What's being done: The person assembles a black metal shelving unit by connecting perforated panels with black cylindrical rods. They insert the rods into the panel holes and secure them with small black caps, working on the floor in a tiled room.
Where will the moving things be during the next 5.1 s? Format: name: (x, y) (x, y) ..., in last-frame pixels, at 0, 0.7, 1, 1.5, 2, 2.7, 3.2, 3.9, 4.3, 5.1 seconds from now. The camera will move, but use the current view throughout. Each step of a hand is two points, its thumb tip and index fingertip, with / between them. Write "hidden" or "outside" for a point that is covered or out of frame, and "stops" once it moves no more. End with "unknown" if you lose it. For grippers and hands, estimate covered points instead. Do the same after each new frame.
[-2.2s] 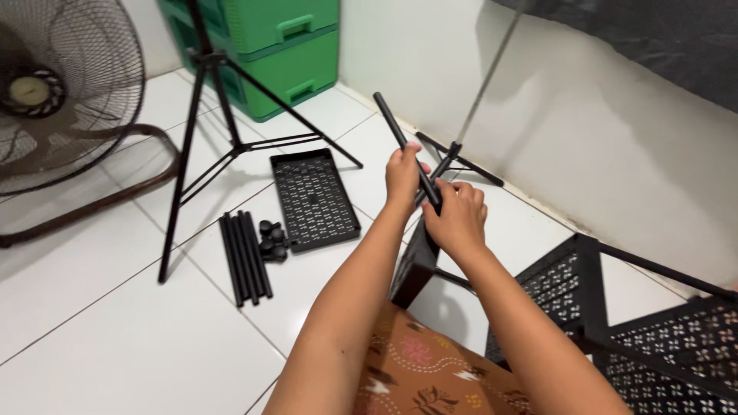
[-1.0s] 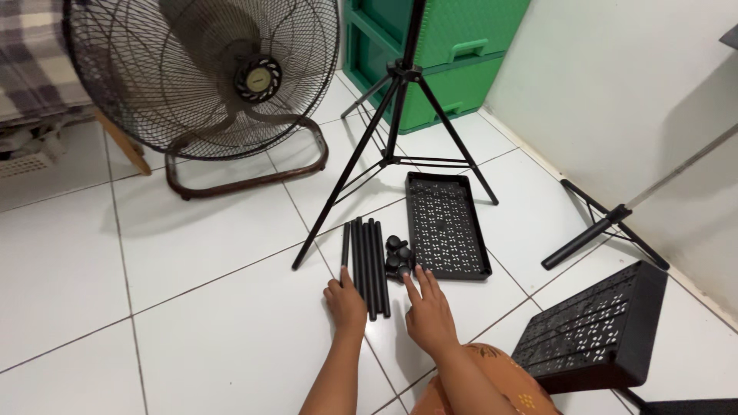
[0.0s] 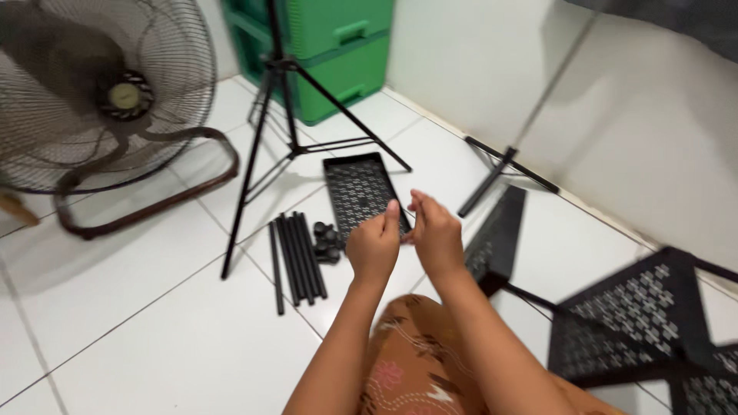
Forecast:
black cylindrical rod: hidden hidden hidden hidden (599, 200) (592, 203) (584, 205) (616, 188) (621, 228) (578, 256)
black cylindrical rod: (530, 299) (530, 299) (530, 299) (537, 280) (566, 264) (564, 244) (558, 242) (640, 165) (643, 183) (644, 205)
black perforated shelf panel: (496, 242) hidden hidden hidden hidden (508, 235) (511, 218) (529, 199) (514, 208) (521, 234)
black partly assembled shelving unit: (657, 334) outside outside outside outside (698, 343) (693, 337) outside outside outside
left hand: (396, 205)/(395, 235) (553, 181)/(546, 160) (523, 188)/(506, 173) (516, 190)/(507, 185) (563, 180)/(550, 170) (509, 237)/(493, 217) (510, 242)/(495, 217) (511, 242)/(509, 211) (592, 230)/(607, 210) (674, 313)/(656, 291)
right hand: (413, 208)/(412, 195) (655, 219)/(677, 205) (643, 229)/(673, 230) (652, 250)/(675, 253) (708, 256)/(718, 275) (616, 302)/(624, 326) (615, 298)/(620, 291) (622, 311)/(649, 295) (614, 317)/(641, 308) (717, 281)/(710, 287)

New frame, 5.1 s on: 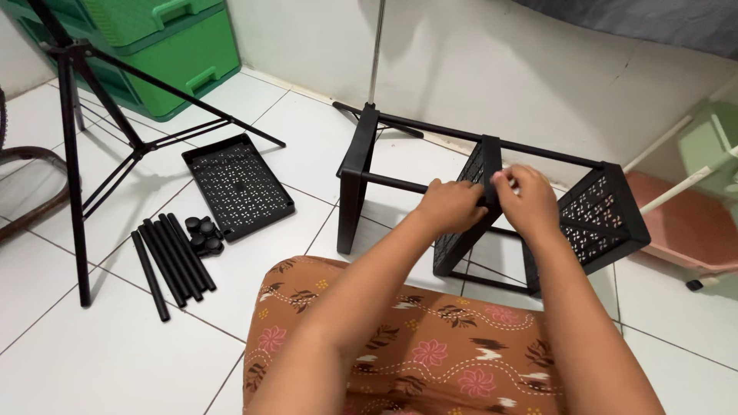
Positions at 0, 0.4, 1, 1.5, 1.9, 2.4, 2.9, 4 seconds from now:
black cylindrical rod: (413, 187) (416, 191) (408, 191) (429, 196) (425, 200) (432, 204) stops
left hand: (483, 212)/(471, 199) (475, 215)/(476, 205) (484, 223)/(468, 200) (368, 142)/(349, 132) (368, 147)/(351, 142) (367, 148)/(351, 143) (365, 148)/(352, 143) (370, 146)/(355, 131)
right hand: (497, 177)/(497, 184) (492, 182)/(490, 171) (490, 185)/(488, 172) (382, 196)/(389, 176) (356, 191)/(369, 186) (354, 191)/(370, 189) (351, 192)/(369, 189) (351, 201)/(373, 197)

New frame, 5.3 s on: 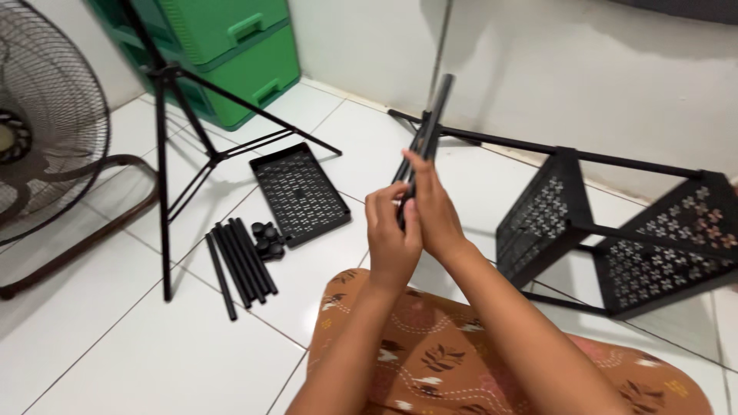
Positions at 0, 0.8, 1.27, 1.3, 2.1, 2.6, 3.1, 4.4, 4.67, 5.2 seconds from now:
black cylindrical rod: (427, 150) (210, 255) (195, 275) (195, 275) (214, 282) stops
black cylindrical rod: (498, 141) (498, 141) (498, 141) (498, 141) (498, 141) (498, 141) (475, 150) (437, 161) (437, 158) (432, 154)
black perforated shelf panel: (411, 161) (411, 161) (411, 161) (411, 161) (411, 161) (433, 178) (406, 190) (382, 208) (382, 208) (377, 204)
black partly assembled shelving unit: (611, 236) (611, 236) (611, 236) (611, 236) (611, 236) (635, 274) (637, 272) (611, 243) stops
left hand: (410, 202)/(402, 187) (223, 280)/(207, 274) (212, 299)/(198, 288) (213, 300)/(198, 289) (306, 229)/(304, 218) (450, 192)/(450, 172) (415, 202)/(416, 180) (524, 164)/(503, 172) (526, 165)/(503, 176) (533, 162)/(496, 165)
right hand: (404, 198)/(403, 153) (258, 285)/(234, 248) (267, 285)/(240, 253) (266, 285)/(240, 253) (306, 234)/(299, 200) (470, 226)/(487, 174) (523, 207)/(548, 166) (534, 169)/(532, 161) stops

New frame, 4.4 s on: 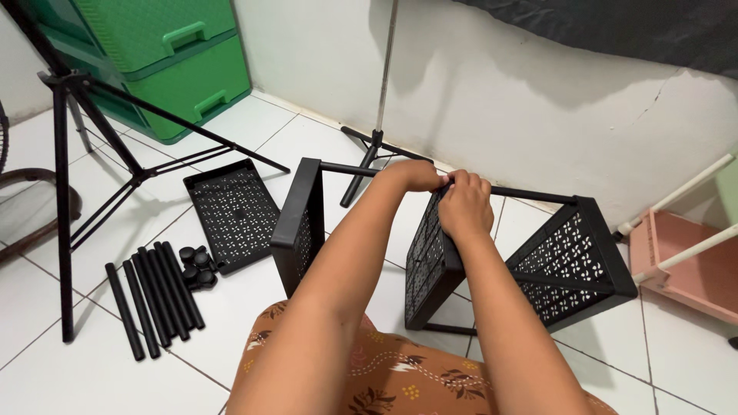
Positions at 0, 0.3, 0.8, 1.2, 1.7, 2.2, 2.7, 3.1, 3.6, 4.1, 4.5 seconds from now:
black cylindrical rod: (378, 173) (379, 170) (372, 166) (367, 173) (374, 172) (388, 175) (391, 175) (390, 175) (395, 166) (390, 171) (391, 171)
black perforated shelf panel: (300, 228) (300, 228) (293, 223) (290, 219) (301, 245) (310, 247) (313, 248) (313, 249) (323, 245) stops
black partly assembled shelving unit: (513, 265) (513, 263) (515, 263) (513, 266) (508, 273) (512, 282) (516, 285) stops
left hand: (448, 180)/(430, 187) (449, 181)/(428, 192) (452, 179)/(420, 181) (431, 175)/(423, 166) (349, 156)/(333, 162) (364, 183)/(343, 174) (348, 173)/(352, 168) (349, 173)/(355, 164) (354, 169)/(358, 160) (352, 172)/(350, 165) (353, 174)/(348, 168)
right hand: (452, 186)/(451, 178) (452, 185)/(452, 177) (454, 186)/(452, 175) (424, 187)/(429, 148) (406, 182)/(406, 170) (417, 184)/(419, 172) (420, 181)/(418, 171) (418, 183)/(418, 172) (428, 171)/(426, 162) (420, 181)/(426, 168) (414, 180)/(426, 168)

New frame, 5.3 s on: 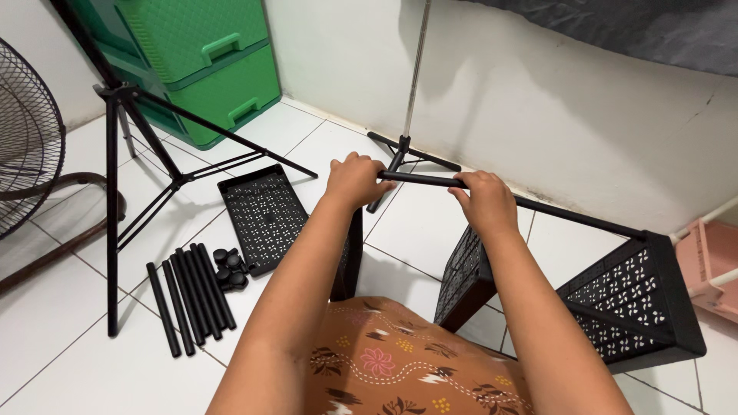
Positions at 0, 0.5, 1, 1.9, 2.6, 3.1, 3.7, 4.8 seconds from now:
left hand: (389, 187)/(380, 180) (387, 187)/(377, 173) (374, 182)/(371, 171) (362, 164)/(357, 174) (365, 165)/(360, 175) (368, 165)/(363, 175) (370, 165)/(364, 175) (375, 163)/(367, 176)
right hand: (450, 190)/(458, 178) (451, 190)/(457, 180) (447, 188)/(452, 177) (439, 188)/(442, 182) (446, 195)/(449, 183) (445, 196)/(456, 185) (447, 195)/(449, 184) (443, 198)/(447, 190)

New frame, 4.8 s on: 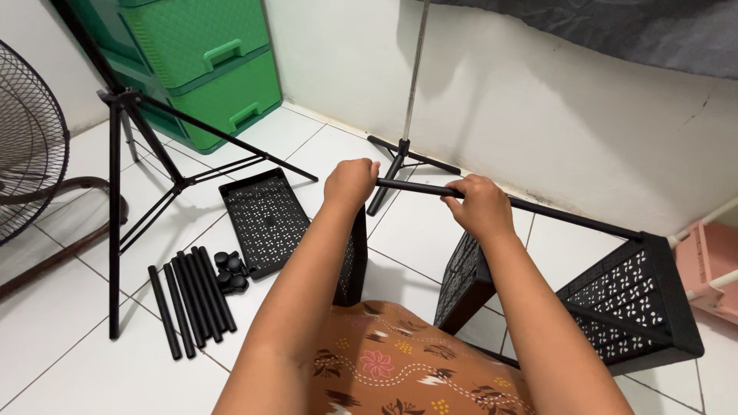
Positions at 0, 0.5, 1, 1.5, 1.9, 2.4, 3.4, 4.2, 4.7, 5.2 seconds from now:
black cylindrical rod: (417, 188) (413, 187) (410, 185) (443, 185) (449, 188) (455, 196) (447, 177) (425, 187) (413, 157) (402, 177)
black perforated shelf panel: (354, 256) (349, 251) (348, 253) (361, 248) (366, 250) (368, 250) (363, 265) (366, 274) (366, 277) (363, 266)
black partly assembled shelving unit: (559, 300) (560, 299) (558, 298) (552, 286) stops
left hand: (377, 164)/(369, 177) (368, 161)/(358, 177) (367, 163)/(359, 176) (374, 170)/(370, 160) (383, 174)/(381, 167) (387, 175)/(385, 172) (401, 171)/(395, 180) (429, 195)/(414, 197) (410, 171)/(403, 171) (413, 170)/(395, 184)
right hand: (444, 199)/(448, 191) (433, 197)/(438, 187) (431, 196)/(440, 186) (380, 191)/(386, 179) (389, 183)/(391, 181) (393, 187)/(398, 186) (411, 195)/(411, 183) (433, 160)/(436, 154) (425, 178)/(416, 164) (406, 198)/(412, 171)

